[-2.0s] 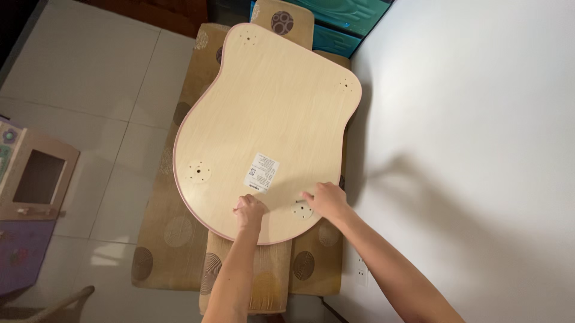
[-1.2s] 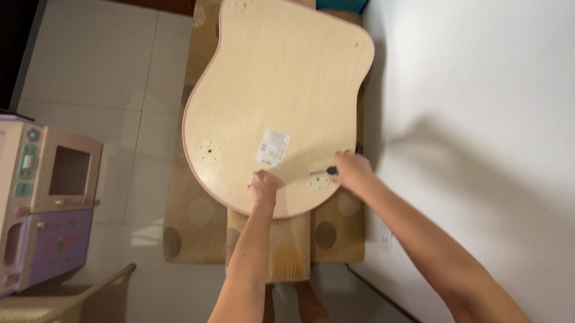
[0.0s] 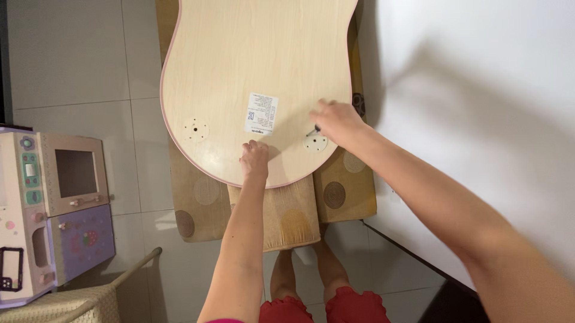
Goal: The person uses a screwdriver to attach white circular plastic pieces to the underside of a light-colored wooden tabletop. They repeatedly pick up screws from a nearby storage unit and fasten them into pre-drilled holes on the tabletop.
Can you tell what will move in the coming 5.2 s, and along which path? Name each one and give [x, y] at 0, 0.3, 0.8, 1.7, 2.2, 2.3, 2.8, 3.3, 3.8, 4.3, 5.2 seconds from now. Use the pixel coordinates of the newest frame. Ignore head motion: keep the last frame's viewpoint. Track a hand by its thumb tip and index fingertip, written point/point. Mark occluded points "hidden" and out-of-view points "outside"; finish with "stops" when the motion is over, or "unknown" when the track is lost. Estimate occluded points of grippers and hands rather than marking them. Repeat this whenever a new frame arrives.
black and yellow screwdriver: [317, 129] [320, 131] [320, 130] [319, 129] [326, 126] [330, 130] [319, 128] [305, 127] [309, 118] [314, 127] [314, 121]
left hand: [259, 160]/[259, 147] [259, 160]/[260, 147] [258, 161]/[259, 149] [256, 159]/[256, 146] [256, 162]/[257, 147] [256, 161]/[256, 145] [311, 147]/[306, 120] [316, 132]/[311, 118] [315, 126]/[307, 117] [323, 135]/[313, 122] [313, 135]/[316, 121]
right hand: [319, 129]/[321, 117] [326, 130]/[335, 129] [323, 128]/[331, 127] [315, 120]/[340, 125] [326, 119]/[347, 124] [332, 123]/[349, 128] [306, 126]/[301, 118] [304, 131]/[302, 116] [305, 121]/[312, 113] [308, 122]/[320, 111] [323, 127]/[309, 121]

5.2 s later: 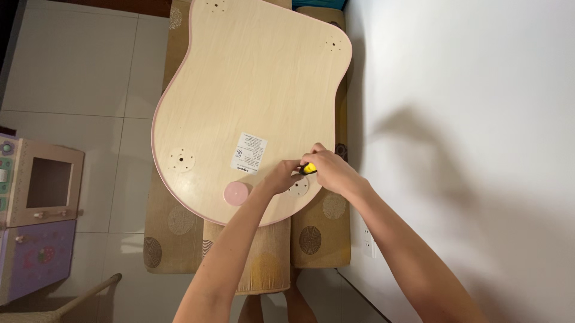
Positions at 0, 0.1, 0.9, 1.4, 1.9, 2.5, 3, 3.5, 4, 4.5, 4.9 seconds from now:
black and yellow screwdriver: [306, 169] [309, 170] [307, 169] [305, 171] [315, 176] [320, 182] [319, 185] [325, 189] [347, 199] [303, 208] [163, 260]
small metal screw: [291, 178] [291, 178] [291, 178] [291, 178] [291, 178] [290, 177] [290, 178] [291, 178] [290, 172] [280, 245] outside
left hand: [305, 179]/[309, 166] [307, 180]/[307, 163] [302, 180]/[307, 164] [307, 177]/[302, 166] [293, 201]/[286, 182] [287, 185]/[292, 181] [287, 183]/[291, 184] [288, 187]/[291, 184] [288, 173]/[286, 169] [270, 193]/[275, 182] [115, 255]/[133, 225]
right hand: [315, 175]/[302, 168] [307, 179]/[302, 163] [302, 176]/[309, 166] [304, 172]/[309, 162] [328, 184]/[328, 175] [329, 192]/[337, 186] [338, 186]/[333, 181] [347, 193]/[342, 187] [355, 212]/[359, 207] [315, 233]/[294, 225] [177, 286]/[154, 272]

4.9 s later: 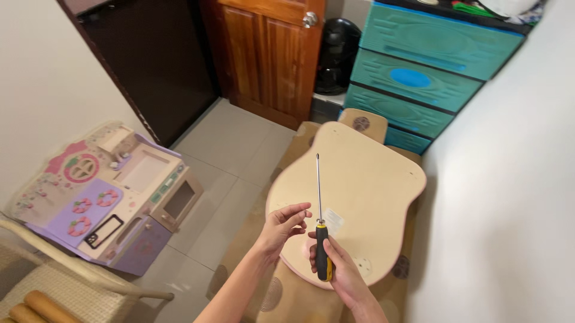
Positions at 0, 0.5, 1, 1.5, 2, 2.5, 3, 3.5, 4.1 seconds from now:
black and yellow screwdriver: [321, 225] [222, 165] [239, 102] [276, 47] outside outside outside outside [339, 55]
small metal screw: [307, 213] [208, 158] [233, 97] [267, 42] outside outside outside hidden hidden
left hand: [303, 213]/[309, 206] [204, 158]/[214, 155] [230, 97]/[237, 96] [266, 40]/[272, 42] outside outside outside outside [343, 52]/[349, 57]
right hand: [327, 238]/[309, 234] [221, 178]/[213, 175] [236, 111]/[230, 110] [273, 51]/[269, 52] outside/[324, 0] outside outside outside [330, 53]/[333, 58]

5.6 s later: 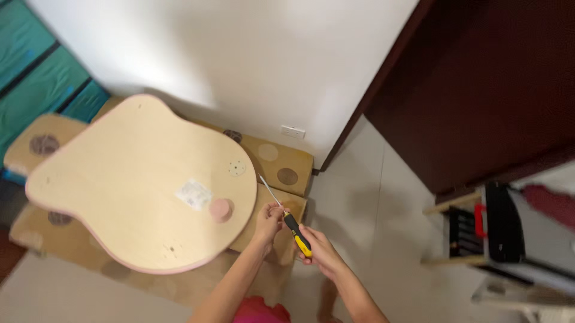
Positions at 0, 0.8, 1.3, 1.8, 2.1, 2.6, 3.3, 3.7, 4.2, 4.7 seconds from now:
black and yellow screwdriver: [287, 214] [288, 158] [266, 145] [265, 143] [263, 142] [257, 143] [251, 143] [248, 141] [249, 138] [243, 137]
left hand: [280, 208]/[281, 205] [278, 164]/[278, 161] [265, 155]/[263, 155] [266, 153]/[262, 157] [266, 154]/[263, 156] [257, 147]/[266, 146] [249, 145]/[257, 141] [247, 146]/[253, 137] [248, 143]/[251, 134] [244, 139]/[247, 135]
right hand: [301, 227]/[294, 236] [303, 156]/[295, 166] [275, 145]/[274, 147] [273, 142]/[269, 140] [274, 143]/[267, 138] [265, 142]/[263, 138] [260, 138]/[253, 136] [248, 141]/[251, 132] [249, 137]/[246, 131] [254, 130]/[243, 131]

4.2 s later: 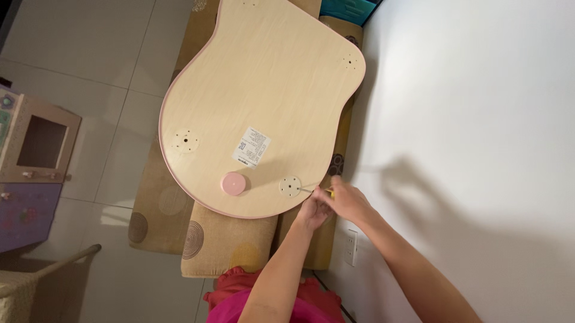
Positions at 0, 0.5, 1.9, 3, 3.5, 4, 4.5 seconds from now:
right hand: [322, 194]/[331, 185] [334, 200]/[328, 184] [328, 193]/[320, 186] [329, 200]/[321, 183] [325, 196]/[322, 183] [314, 193]/[327, 193] [321, 193]/[331, 189]

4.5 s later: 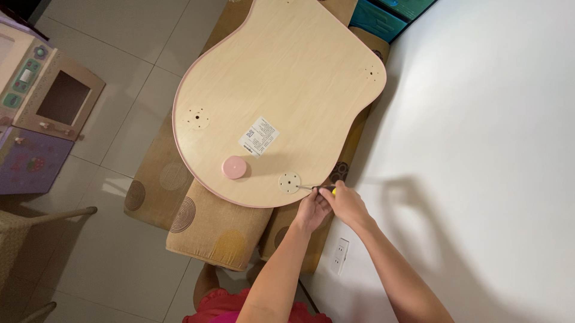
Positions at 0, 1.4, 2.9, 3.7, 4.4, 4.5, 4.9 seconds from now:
left hand: [313, 188]/[326, 187] [316, 180]/[328, 188] [316, 184]/[325, 187] [317, 184]/[325, 190] [319, 184]/[324, 190] [314, 190]/[324, 195] [288, 188]/[293, 192]
right hand: [323, 191]/[334, 190] [338, 196]/[319, 183] [326, 191]/[335, 187] [326, 191]/[331, 185] [329, 186]/[336, 185] [329, 191]/[336, 184] [326, 196]/[326, 179]

